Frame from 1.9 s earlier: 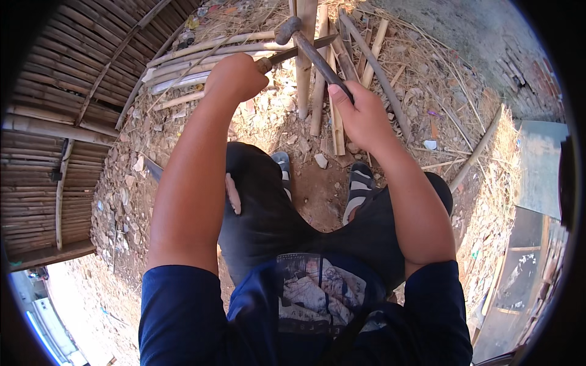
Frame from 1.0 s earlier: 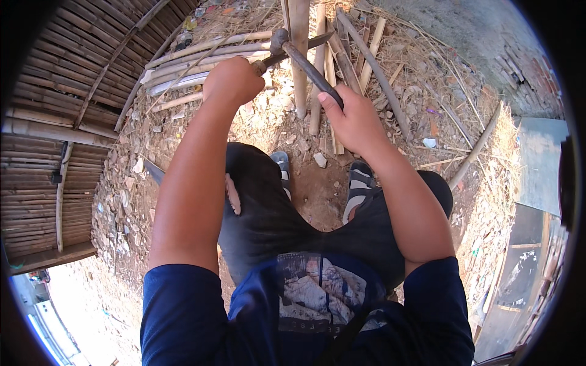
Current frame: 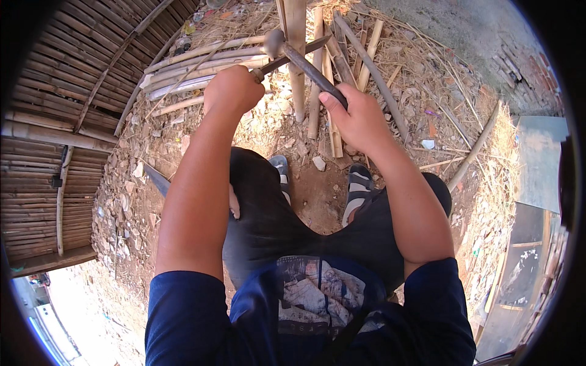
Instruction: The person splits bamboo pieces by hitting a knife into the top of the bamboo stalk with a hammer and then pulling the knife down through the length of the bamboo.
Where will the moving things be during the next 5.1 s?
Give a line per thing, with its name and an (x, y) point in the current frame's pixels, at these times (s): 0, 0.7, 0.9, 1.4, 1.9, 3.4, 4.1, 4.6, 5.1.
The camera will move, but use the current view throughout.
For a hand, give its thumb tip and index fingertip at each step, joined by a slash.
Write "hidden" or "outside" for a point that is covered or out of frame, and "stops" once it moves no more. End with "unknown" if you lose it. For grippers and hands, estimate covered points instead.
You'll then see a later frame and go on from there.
hammer with dark wooden handle: (301, 62) (340, 24) (299, 70) (300, 72) (304, 70) (303, 65) (334, 34) (332, 34) (327, 42)
left hand: (254, 84)/(245, 82) (259, 84)/(246, 84) (261, 82)/(248, 81) (259, 89)/(249, 86) (263, 86)/(253, 83) (263, 90)/(251, 90) (265, 93)/(251, 90) (271, 90)/(252, 90) (270, 92)/(252, 91)
right hand: (322, 97)/(337, 106) (341, 70)/(341, 78) (321, 98)/(334, 102) (320, 105)/(336, 111) (319, 105)/(333, 109) (325, 96)/(338, 104) (328, 83)/(337, 89) (329, 85)/(339, 92) (329, 88)/(339, 91)

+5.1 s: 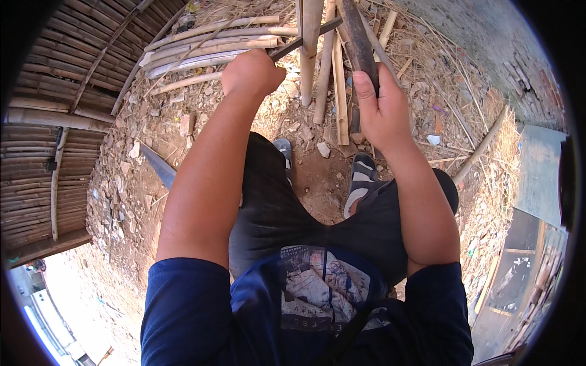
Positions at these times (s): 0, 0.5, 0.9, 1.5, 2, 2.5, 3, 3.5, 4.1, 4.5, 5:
hammer with dark wooden handle: (353, 26) (358, 24) (358, 19) (349, 26) (357, 24) (351, 28) (347, 35) (346, 33) (323, 52) (333, 44) (330, 44)
long knife: (299, 42) (301, 43) (302, 44) (302, 46) (309, 43) (310, 43) (317, 43) (314, 36) stops
partly split bamboo stalk: (309, 40) (311, 39) (312, 40) (314, 39) (322, 39) (324, 39) (329, 37) (323, 38) stops
left hand: (281, 72)/(261, 70) (282, 73)/(264, 69) (285, 75)/(265, 70) (287, 76)/(266, 68) (294, 75)/(271, 60) (294, 72)/(274, 59) (299, 73)/(279, 65) (297, 62)/(275, 64) (292, 60)/(275, 60) stops
right hand: (353, 74)/(360, 78) (370, 71)/(361, 79) (373, 64)/(363, 76) (354, 76)/(357, 87) (360, 71)/(361, 84) (361, 74)/(364, 87) (369, 72)/(371, 87) (360, 75)/(366, 89) (341, 83)/(352, 95) (351, 78)/(359, 91) (349, 76)/(359, 86)

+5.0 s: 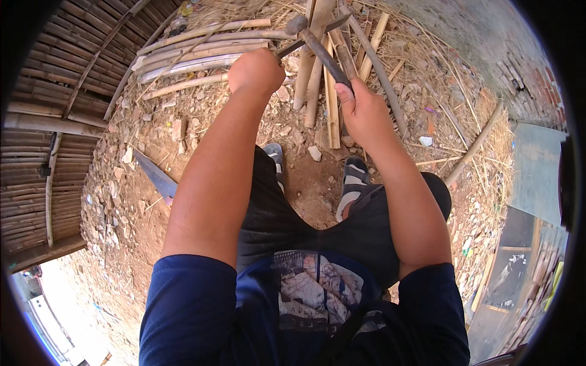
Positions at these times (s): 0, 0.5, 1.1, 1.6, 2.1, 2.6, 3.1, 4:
hammer with dark wooden handle: (320, 49) (317, 58) (316, 60) (321, 58) (315, 62) (317, 56) (322, 54) (357, 24)
right hand: (338, 82)/(349, 91) (337, 85)/(348, 96) (331, 91)/(342, 103) (337, 87)/(347, 100) (334, 90)/(344, 100) (336, 86)/(347, 96) (341, 84)/(349, 95) (356, 67)/(354, 84)

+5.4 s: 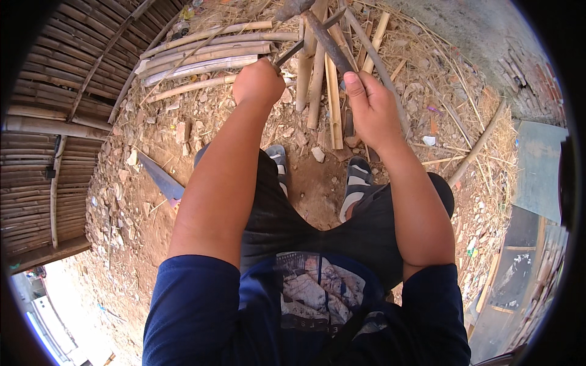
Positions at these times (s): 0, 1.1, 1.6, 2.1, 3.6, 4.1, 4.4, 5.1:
hammer with dark wooden handle: (323, 37) (373, 16) (344, 37) (356, 30) (365, 31) (364, 32) (373, 12) (368, 24)
long knife: (301, 44) (301, 42) (287, 42) (299, 44) (305, 45) (297, 43) (304, 46) (306, 51)
partly split bamboo stalk: (309, 44) (311, 34) (296, 25) (312, 28) (316, 29) (304, 29) (314, 35) (318, 35)
left hand: (279, 75)/(271, 74) (282, 73)/(269, 72) (271, 71)/(256, 74) (278, 70)/(264, 71) (278, 74)/(267, 73) (272, 74)/(260, 73) (275, 78)/(263, 76) (276, 78)/(267, 75)
right hand: (348, 74)/(351, 95) (401, 67)/(390, 89) (366, 54)/(374, 74) (375, 46)/(381, 67) (382, 56)/(389, 77) (382, 57)/(386, 77) (382, 47)/(385, 66) (386, 52)/(390, 70)

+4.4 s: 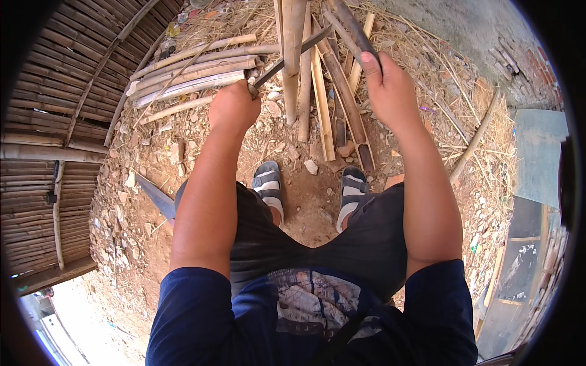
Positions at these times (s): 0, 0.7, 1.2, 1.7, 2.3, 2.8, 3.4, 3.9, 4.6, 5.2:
hammer with dark wooden handle: (349, 20) (344, 34) (345, 27) (355, 20) (357, 23) (353, 23) (333, 47) (342, 47) (358, 18) (357, 28)
right hand: (360, 58)/(367, 76) (365, 62)/(372, 80) (371, 59)/(377, 81) (374, 56)/(377, 78) (363, 63)/(370, 80) (364, 61)/(367, 79) (352, 71)/(362, 89) (358, 67)/(367, 84) (371, 56)/(374, 74) (368, 67)/(373, 85)

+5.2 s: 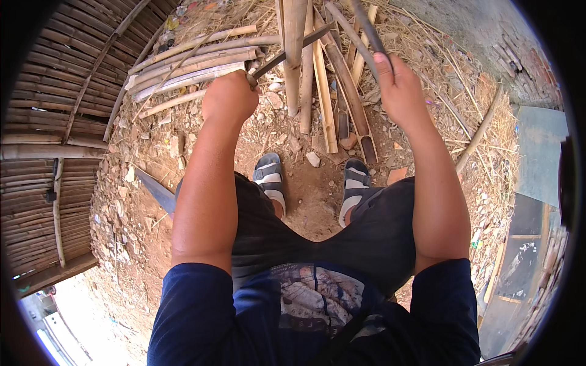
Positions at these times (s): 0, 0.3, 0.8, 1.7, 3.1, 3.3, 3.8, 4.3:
hammer with dark wooden handle: (363, 18) (367, 11) (382, 12) (351, 12) (333, 27) (355, 14) (357, 15) (344, 17)
long knife: (285, 56) (274, 54) (278, 54) (267, 53) (271, 56) stops
partly split bamboo stalk: (293, 46) (282, 44) (285, 45) (274, 43) (278, 43) (281, 45) stops
left hand: (255, 90)/(245, 86) (248, 89)/(237, 87) stops
right hand: (374, 58)/(379, 76) (382, 46)/(382, 68) (379, 41)/(377, 56) (372, 43)/(372, 65) (361, 51)/(369, 71) (359, 49)/(367, 67) stops

